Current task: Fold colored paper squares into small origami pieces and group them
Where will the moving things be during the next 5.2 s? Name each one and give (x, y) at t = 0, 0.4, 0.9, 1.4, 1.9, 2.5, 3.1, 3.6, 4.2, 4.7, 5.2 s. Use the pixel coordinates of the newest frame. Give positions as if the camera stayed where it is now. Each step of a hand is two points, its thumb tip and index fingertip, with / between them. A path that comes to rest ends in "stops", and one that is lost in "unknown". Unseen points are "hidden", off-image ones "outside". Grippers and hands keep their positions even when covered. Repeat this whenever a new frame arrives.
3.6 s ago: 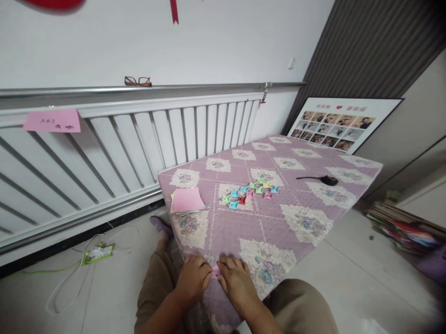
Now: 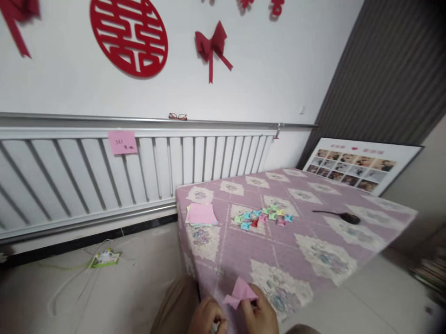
pink folded origami paper: (241, 292) (240, 298) (232, 306) (238, 302) (235, 300) (234, 303) (230, 308) (230, 303) (230, 309) (231, 318) (230, 314)
left hand: (220, 319)/(224, 323) (224, 303)/(227, 297) (223, 300)/(225, 300) (226, 315)/(235, 306) (226, 299)/(231, 302) (225, 300)/(230, 300) (222, 298)/(229, 302) (222, 300)/(229, 299) (220, 305)/(229, 303) (225, 312)/(230, 309) outside/(232, 322)
right hand: (246, 295)/(239, 286) (242, 299)/(236, 292) (233, 304)/(228, 304) (236, 301)/(230, 303) (236, 300)/(231, 304) (239, 302)/(232, 297) (240, 311)/(233, 304) (236, 300)/(229, 290) (238, 307)/(230, 300) (238, 326)/(228, 299) (236, 331)/(231, 304)

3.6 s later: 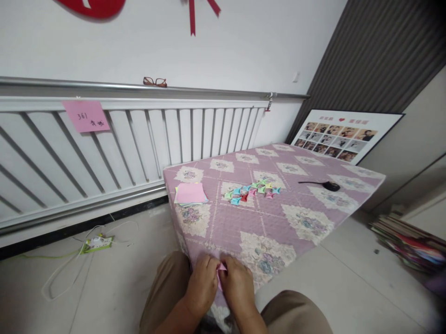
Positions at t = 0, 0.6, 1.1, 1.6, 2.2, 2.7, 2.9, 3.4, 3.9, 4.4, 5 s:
pink folded origami paper: (221, 272) (221, 277) (222, 285) (221, 281) (218, 282) (219, 281) stops
left hand: (213, 271)/(220, 268) (211, 275)/(220, 272) (216, 280)/(221, 277) (218, 303)/(223, 288) (218, 309)/(223, 291) (208, 299)/(223, 282) (208, 288)/(219, 282) (211, 284)/(219, 285) (213, 276)/(214, 284) (210, 272)/(209, 278) (217, 275)/(216, 275)
right hand: (227, 269)/(220, 261) (229, 274)/(221, 270) (229, 291)/(219, 269) (227, 295)/(222, 273) (220, 263)/(224, 266) (231, 287)/(218, 280) (229, 296)/(218, 281) (224, 285)/(218, 282) (227, 282)/(227, 284) (227, 274)/(231, 282) (227, 273)/(230, 276)

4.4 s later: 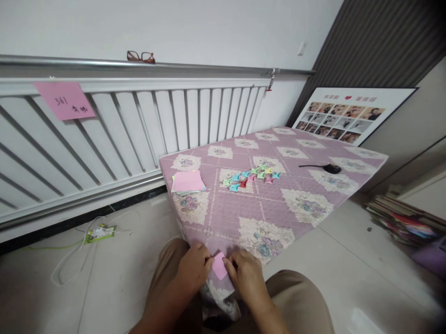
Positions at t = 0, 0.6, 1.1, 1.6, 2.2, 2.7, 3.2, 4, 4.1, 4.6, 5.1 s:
pink folded origami paper: (220, 265) (220, 268) (220, 267) (221, 291) (222, 279) (221, 265) (219, 266) (220, 267) (221, 268) (217, 266) (217, 270)
left hand: (210, 257)/(209, 263) (217, 260)/(216, 260) (216, 268)/(221, 266) (216, 299)/(219, 289) (214, 278)/(218, 280) (214, 261)/(215, 264) unknown
right hand: (226, 258)/(231, 265) (227, 258)/(229, 260) (226, 272)/(221, 260) (229, 296)/(220, 279) (229, 277)/(229, 289) (228, 261)/(226, 264) (228, 264)/(228, 270) (236, 282)/(225, 269) (236, 280)/(227, 271) (227, 264)/(225, 265) (227, 270)/(225, 272)

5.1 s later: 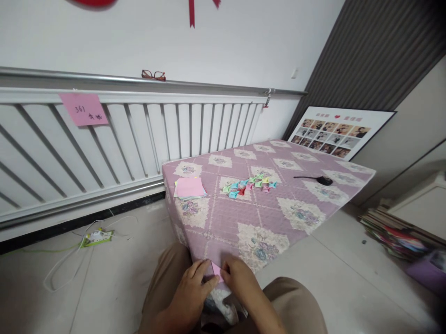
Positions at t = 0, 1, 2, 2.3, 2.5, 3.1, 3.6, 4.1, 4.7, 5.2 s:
pink folded origami paper: (217, 272) (218, 275) (220, 281) (220, 283) (221, 284) (219, 281) (218, 278) (219, 276) (218, 274) (222, 279)
left hand: (203, 287)/(219, 277) (217, 280)/(216, 284) (217, 276)/(214, 285) (217, 278)/(214, 287) (216, 281)/(212, 288) (216, 277)/(215, 274) (213, 282)/(216, 267) (220, 277)/(217, 282) unknown
right hand: (226, 271)/(224, 273) (220, 270)/(223, 283) (223, 271)/(222, 281) (224, 272)/(221, 281) (222, 270)/(221, 278) (224, 276)/(221, 283) (221, 285)/(225, 295) (222, 274)/(226, 283) (221, 271)/(220, 267) (225, 267)/(226, 279)

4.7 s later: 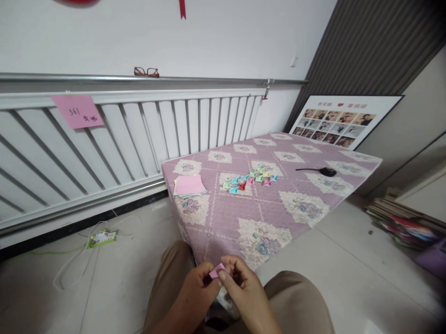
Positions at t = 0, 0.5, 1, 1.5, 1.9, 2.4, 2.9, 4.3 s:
right hand: (220, 268)/(220, 264) (224, 263)/(226, 276) (226, 261)/(226, 269) (230, 265)/(223, 258) (229, 264)/(223, 259) (228, 262)/(226, 267) (229, 270)/(222, 266) (228, 265)/(226, 257)

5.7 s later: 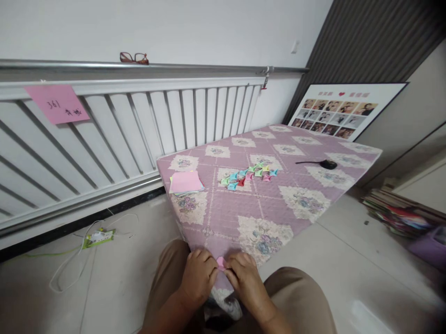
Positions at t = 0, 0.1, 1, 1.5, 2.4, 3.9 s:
left hand: (216, 266)/(217, 268) (215, 264)/(216, 268) (214, 261)/(212, 266) (215, 261)/(212, 260) (214, 262)/(215, 262) (215, 261)/(217, 268)
right hand: (225, 267)/(225, 268) (226, 267)/(224, 267) (224, 257)/(229, 264) (224, 257)/(229, 264) (228, 263)/(228, 264) (225, 261)/(225, 271)

